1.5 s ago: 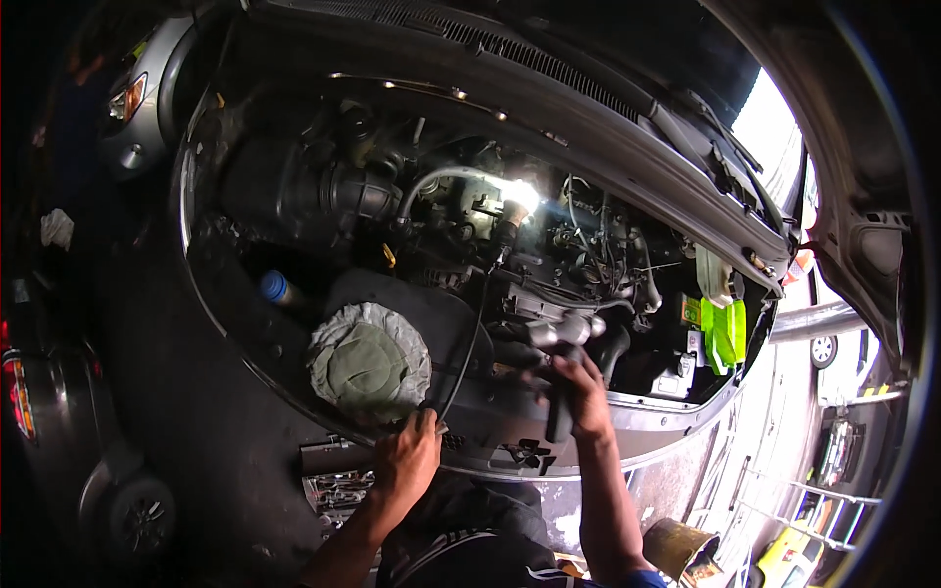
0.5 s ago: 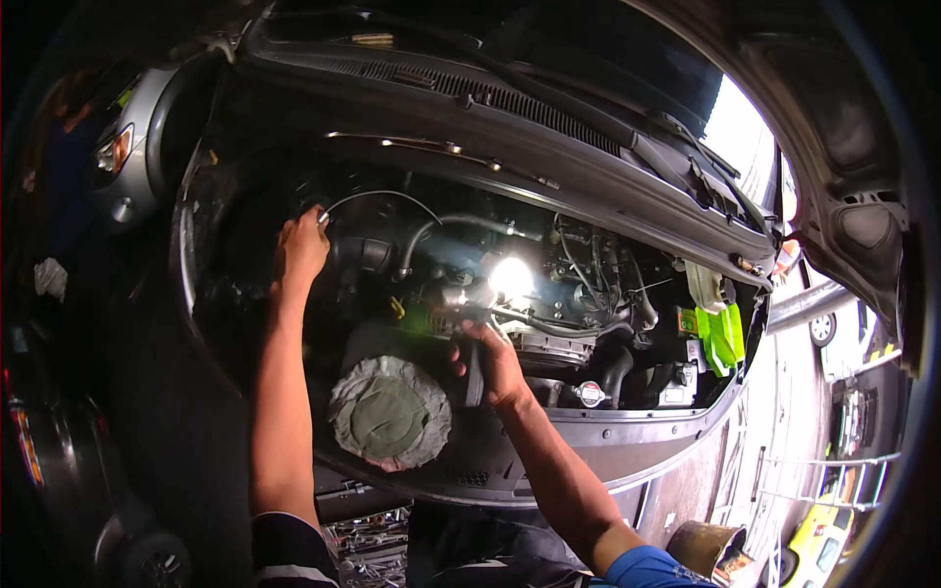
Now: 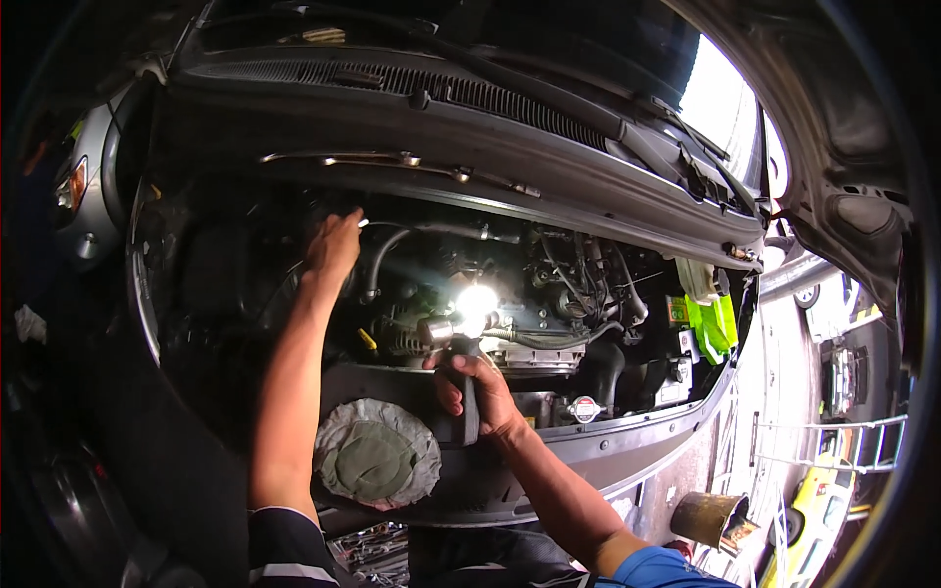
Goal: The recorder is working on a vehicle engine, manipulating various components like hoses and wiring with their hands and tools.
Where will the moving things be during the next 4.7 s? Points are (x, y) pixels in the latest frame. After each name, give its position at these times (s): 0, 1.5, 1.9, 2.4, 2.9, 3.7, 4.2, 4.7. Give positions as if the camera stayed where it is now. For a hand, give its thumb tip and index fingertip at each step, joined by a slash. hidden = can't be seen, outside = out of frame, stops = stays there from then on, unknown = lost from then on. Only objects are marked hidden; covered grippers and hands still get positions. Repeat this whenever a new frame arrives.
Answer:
ball-peen hammer with black handle: (468, 367) (465, 364) (464, 365) (468, 363) (467, 363) (471, 362) (469, 363) (568, 423)
thin black cable: (385, 225) (331, 332) (327, 339) hidden hidden (427, 255) (416, 263) (348, 328)
small bright work light: (475, 303) (467, 221) (497, 229) (479, 225) (459, 229) (527, 225) stops
left hand: (357, 230)/(354, 210) (364, 294)/(356, 292) (379, 277)/(367, 265) (383, 277)/(369, 272) (372, 294)/(358, 293) (414, 271)/(399, 268) (406, 262)/(395, 257) (496, 255)/(494, 253)
right hand: (457, 354)/(431, 363) (454, 352)/(435, 357) (456, 355)/(438, 354) (461, 355)/(447, 345) (463, 353)/(447, 346) (466, 351)/(451, 342) (465, 353)/(447, 343) (575, 422)/(545, 412)

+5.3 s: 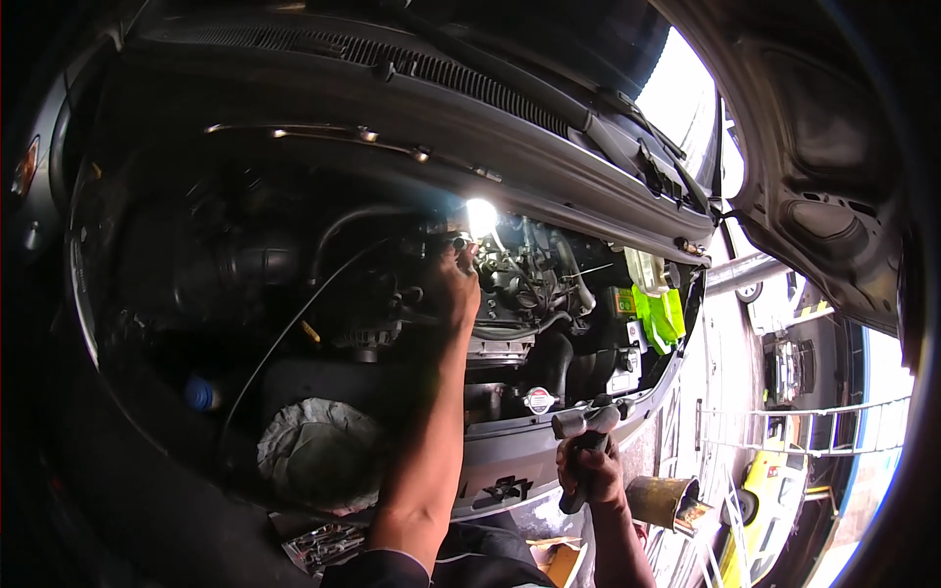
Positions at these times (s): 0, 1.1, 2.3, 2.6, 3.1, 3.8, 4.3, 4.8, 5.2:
ball-peen hammer with black handle: (582, 453) (482, 234) (462, 228) (456, 232) (438, 227) (613, 384) (599, 454) (604, 469) (609, 456)
left hand: (474, 245)/(462, 248) (461, 261)/(453, 240) (461, 255)/(456, 233) (462, 252)/(460, 232) (448, 252)/(446, 234) (478, 255)/(468, 257) (536, 102)/(562, 89) (291, 26)/(303, 23) (277, 48)/(286, 38)
right hand: (587, 453)/(567, 452) (498, 250)/(492, 238) (483, 252)/(476, 244) (473, 252)/(473, 252) (456, 247)/(458, 249) (603, 395)/(612, 369) (598, 455)/(607, 435) (602, 472)/(610, 454) (601, 469)/(625, 440)

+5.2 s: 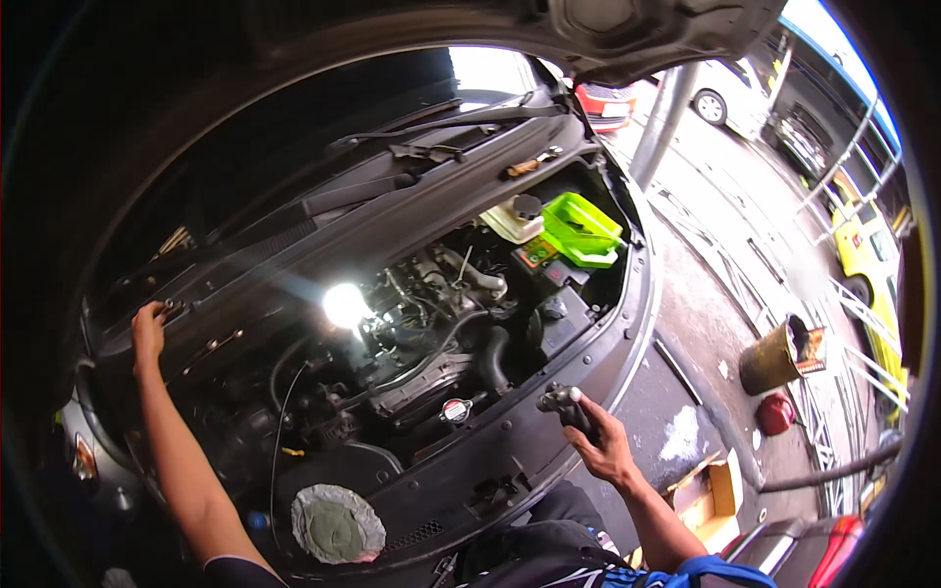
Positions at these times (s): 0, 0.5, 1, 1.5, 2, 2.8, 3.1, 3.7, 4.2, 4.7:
ball-peen hammer with black handle: (573, 415) (548, 394) (318, 405) (129, 337) (128, 331) hidden hidden hidden hidden hidden
left hand: (163, 314)/(162, 304) (143, 316)/(133, 307) (331, 499)/(312, 490) (327, 499)/(316, 492) (332, 489)/(321, 480) (378, 342)/(364, 329) (385, 344)/(372, 332) (381, 346)/(365, 339) stops
right hand: (568, 432)/(576, 391) (546, 411)/(547, 373) (342, 425)/(298, 394) (145, 334)/(125, 331) (127, 322)/(125, 298) (385, 325)/(372, 312) (395, 327)/(390, 320) (380, 326)/(379, 320) (397, 313)/(391, 305) (473, 151)/(467, 148)

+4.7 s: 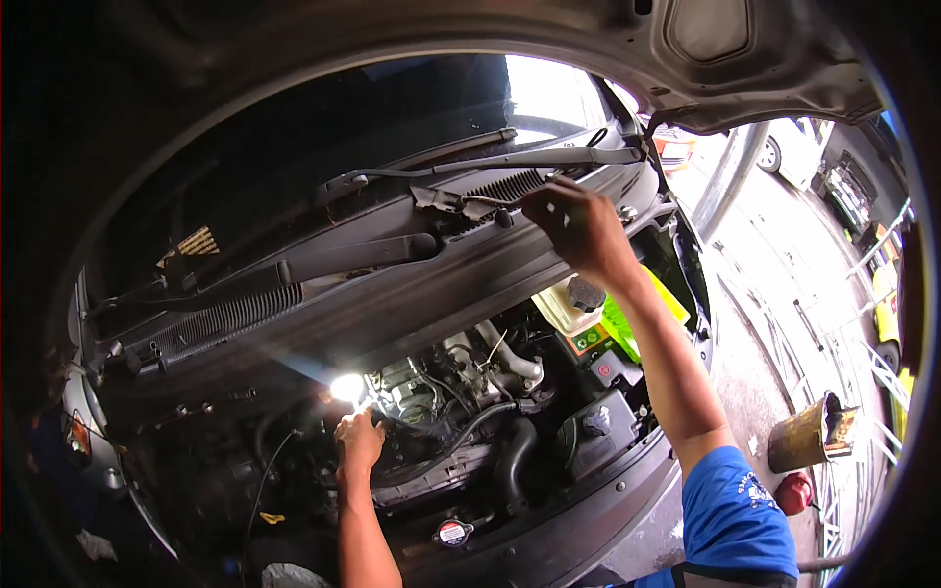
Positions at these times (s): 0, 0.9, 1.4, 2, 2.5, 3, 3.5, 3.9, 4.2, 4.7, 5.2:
left hand: (383, 421)/(372, 409) (381, 425)/(376, 403) (371, 392)/(369, 388) (355, 403)/(355, 403) (362, 407)/(357, 403) (374, 393)/(353, 391) (375, 388)/(354, 389) (377, 391)/(355, 393) (377, 393)/(354, 393) (377, 394)/(359, 394) (361, 397)/(351, 390)
right hand: (532, 212)/(524, 205) (579, 102)/(565, 94) (423, 398)/(428, 390) (442, 372)/(436, 363) (432, 388)/(428, 389) (430, 384)/(422, 378) (428, 382)/(407, 368) (430, 384)/(413, 373) (436, 385)/(409, 368) (434, 385)/(412, 366) (430, 380)/(411, 362)

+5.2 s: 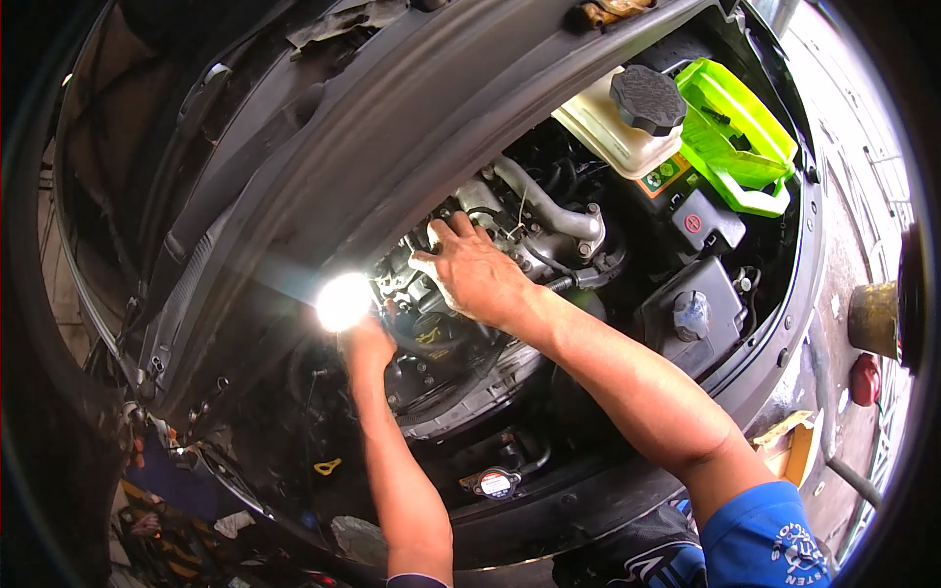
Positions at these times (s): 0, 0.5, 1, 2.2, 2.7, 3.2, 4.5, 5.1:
left hand: (382, 306)/(369, 300) (384, 299)/(364, 299) (387, 304)/(371, 310) (399, 294)/(386, 305) (393, 297)/(381, 307) (395, 301)/(384, 311) (397, 302)/(396, 295) (198, 435)/(197, 431)
right hand: (444, 273)/(415, 254) (440, 273)/(415, 252) (444, 273)/(418, 246) (454, 255)/(427, 233) (451, 264)/(442, 254) (454, 272)/(437, 254) (473, 258)/(440, 244) (477, 248)/(461, 238)

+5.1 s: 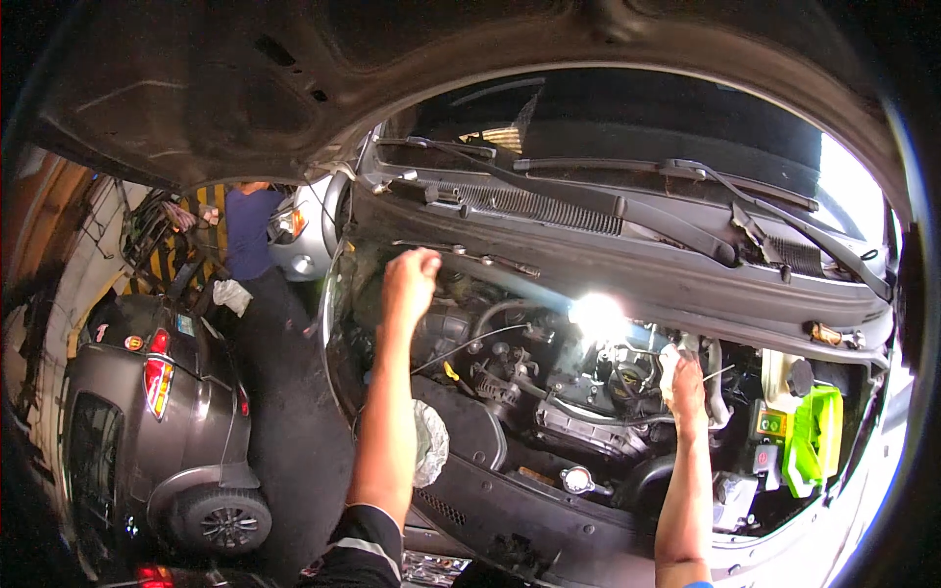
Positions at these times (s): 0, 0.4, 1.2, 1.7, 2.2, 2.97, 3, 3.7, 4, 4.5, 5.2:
short silver wrench: (518, 268) (518, 268) (510, 258) (428, 206) (425, 175) (425, 175) (425, 175) hidden hidden hidden hidden
long silver ring wrench: (426, 245) (426, 245) (426, 245) (426, 245) (426, 245) (458, 241) (468, 239) (560, 246) (504, 252) (661, 350) (678, 344)
left hand: (437, 258)/(434, 256) (435, 252)/(435, 250) (518, 280)/(542, 267) (412, 201)/(408, 193) (382, 221)/(379, 224) (431, 246)/(440, 235) (439, 245)/(449, 234) (421, 218)/(429, 213) (366, 221)/(371, 188) (541, 354)/(541, 340) (575, 345)/(580, 341)
right hand: (667, 372)/(667, 359) (668, 379)/(670, 365) (673, 367)/(675, 366) (689, 373)/(692, 368) (671, 383)/(670, 361) (673, 380)/(672, 365) (676, 381)/(676, 369) (661, 371)/(657, 353) (665, 369)/(657, 360) (660, 357)/(657, 358) (655, 355)/(654, 361)

